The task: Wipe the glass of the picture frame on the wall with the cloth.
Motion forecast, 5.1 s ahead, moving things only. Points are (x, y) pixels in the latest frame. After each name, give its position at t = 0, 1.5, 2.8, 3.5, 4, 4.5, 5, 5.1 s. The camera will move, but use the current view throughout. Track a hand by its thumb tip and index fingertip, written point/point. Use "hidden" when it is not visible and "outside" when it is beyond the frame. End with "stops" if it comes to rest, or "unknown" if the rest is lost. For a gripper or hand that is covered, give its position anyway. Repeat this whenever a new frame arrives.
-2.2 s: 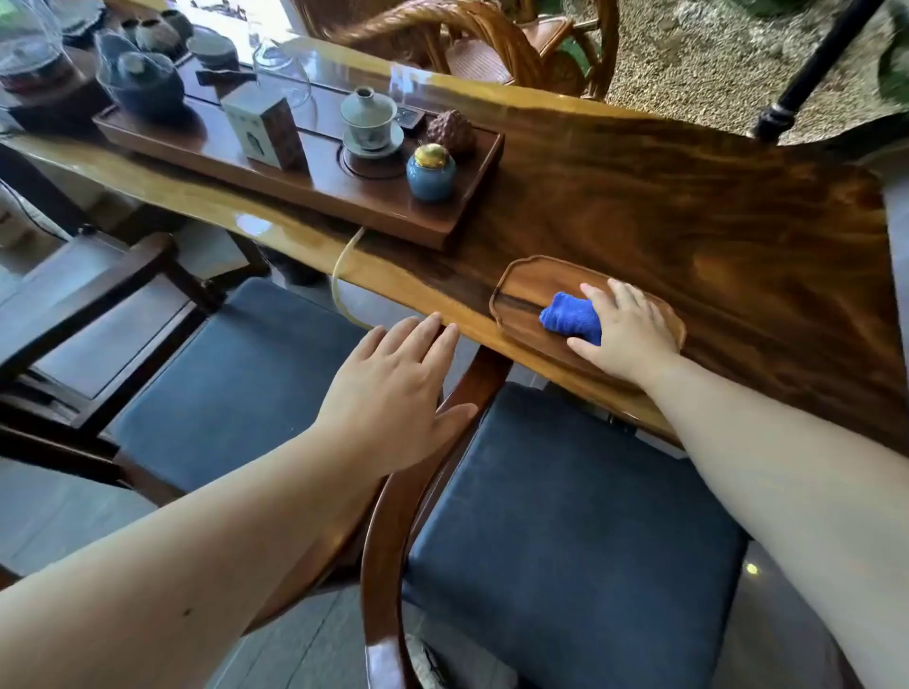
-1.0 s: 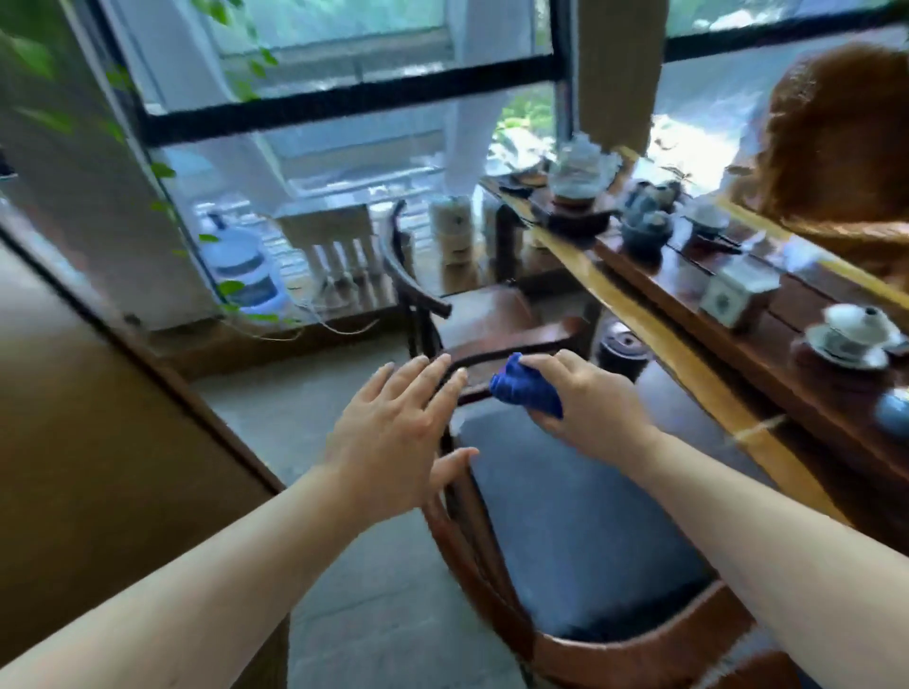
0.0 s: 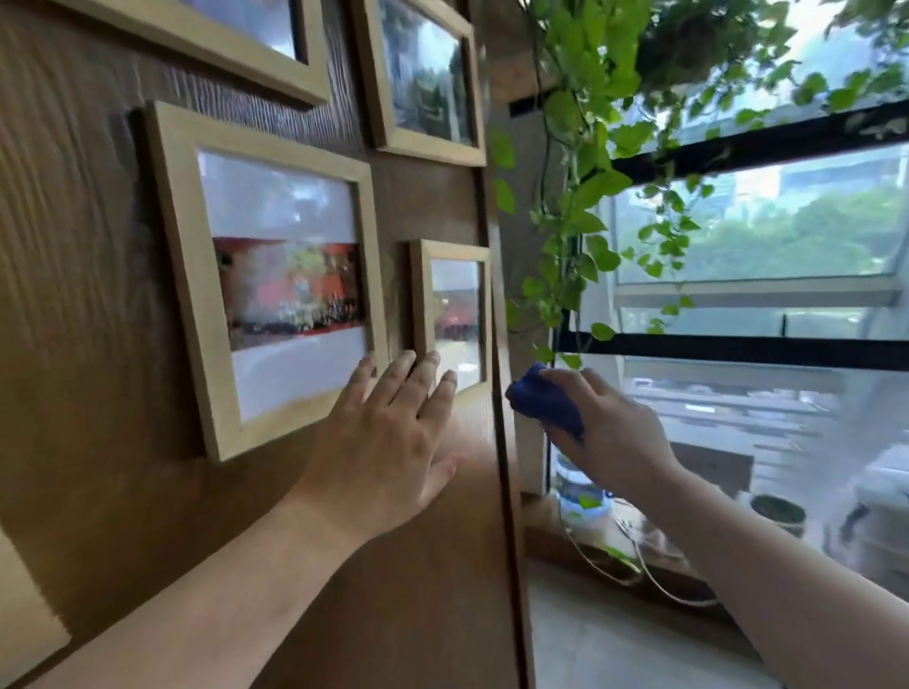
blue cloth: (544, 399) (477, 317) (499, 363) (322, 196) (351, 212) (352, 259) (356, 298) (356, 307)
left hand: (459, 459)/(443, 377) (440, 314)/(434, 241) (446, 304)/(433, 239) (262, 224)/(194, 104) (220, 251)/(165, 117) (222, 247)/(178, 102) stops
right hand: (544, 429)/(543, 374) (475, 329)/(475, 306) (499, 374)/(496, 355) (325, 225)/(316, 183) (352, 239)/(345, 208) (358, 291)/(345, 257) (366, 330)/(347, 299) (368, 337)/(347, 308)

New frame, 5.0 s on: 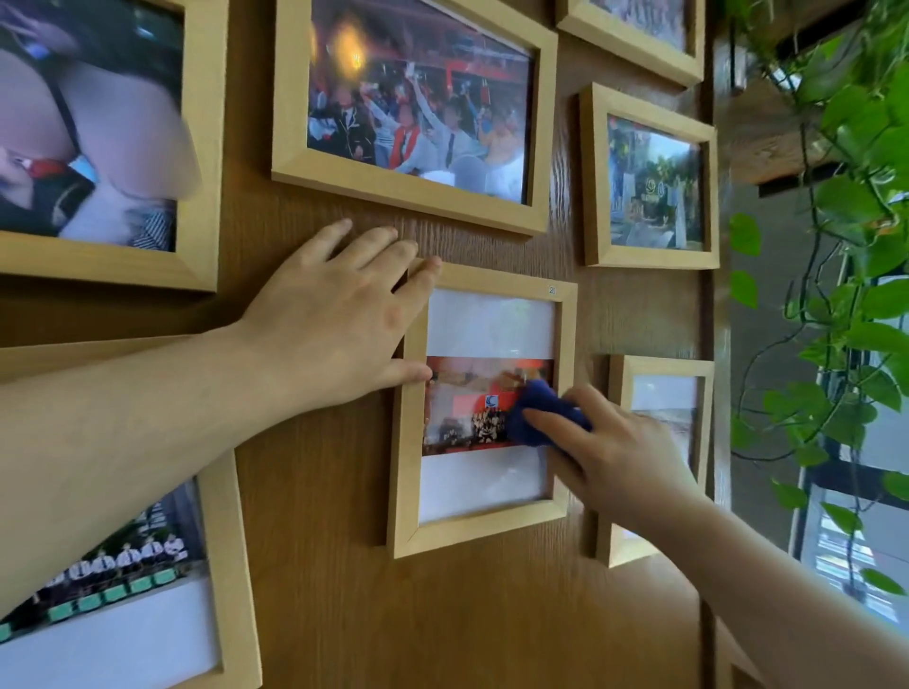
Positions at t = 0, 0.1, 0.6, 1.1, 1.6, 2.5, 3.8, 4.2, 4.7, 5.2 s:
blue cloth: (543, 413) (541, 424) (552, 476) (495, 508) (288, 547) outside (163, 630) outside (186, 655) outside
left hand: (429, 368)/(425, 251) (431, 366)/(426, 250) (434, 368)/(429, 251) (412, 393)/(422, 249) (10, 506)/(59, 302) outside outside outside outside outside
right hand: (548, 449)/(534, 414) (549, 458)/(532, 424) (562, 519)/(543, 475) (490, 555)/(483, 489) (287, 613)/(277, 519) outside outside/(144, 634) outside outside/(176, 658) outside

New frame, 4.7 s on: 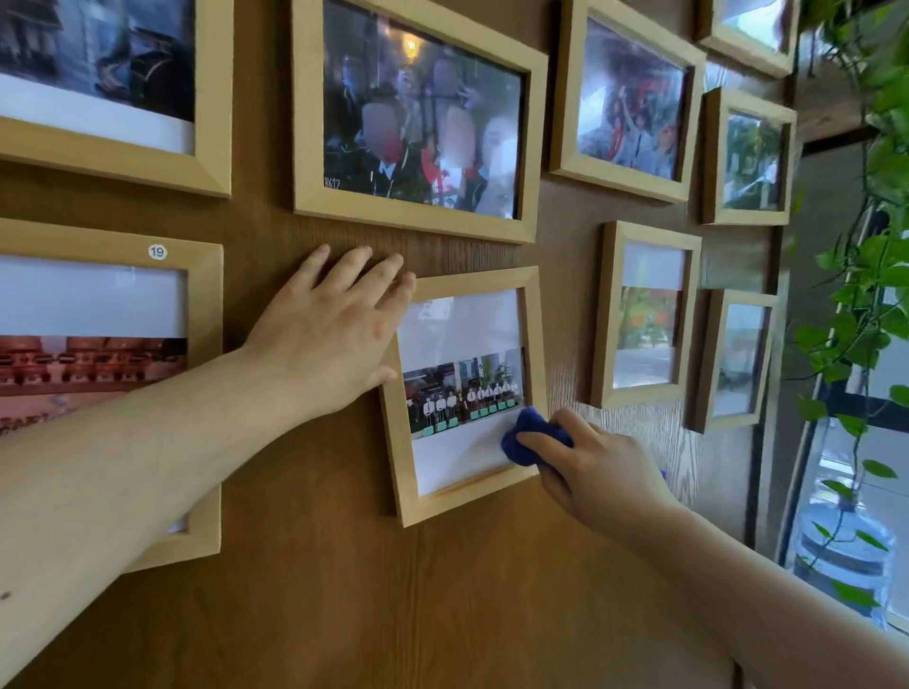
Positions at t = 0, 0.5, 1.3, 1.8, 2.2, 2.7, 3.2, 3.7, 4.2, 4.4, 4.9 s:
blue cloth: (534, 438) (462, 391) (25, 307) outside (22, 328) (69, 313) (105, 320) (115, 361) (165, 510) (159, 495) (302, 395)
left hand: (399, 371)/(409, 266) (357, 399)/(355, 301) outside outside outside outside outside outside outside outside (169, 463)/(193, 322)
right hand: (543, 470)/(529, 439) (474, 426)/(458, 387) (39, 356)/(25, 298) outside (30, 374)/(28, 317) (67, 357)/(71, 295) (106, 363)/(101, 303) (140, 406)/(115, 350) (216, 570)/(158, 528) (207, 538)/(158, 505) (339, 428)/(310, 399)

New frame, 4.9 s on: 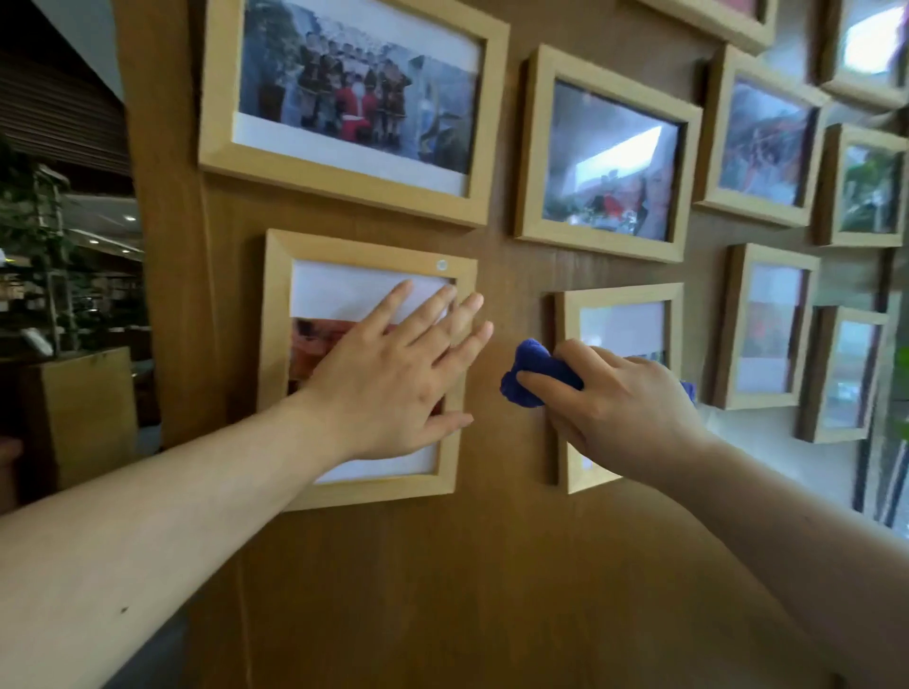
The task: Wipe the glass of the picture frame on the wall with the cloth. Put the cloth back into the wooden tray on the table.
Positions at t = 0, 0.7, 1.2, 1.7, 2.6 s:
blue cloth: (535, 374) outside outside hidden hidden
left hand: (477, 411)/(485, 315) (846, 473)/(860, 385) outside unknown
right hand: (565, 399)/(543, 376) outside outside unknown

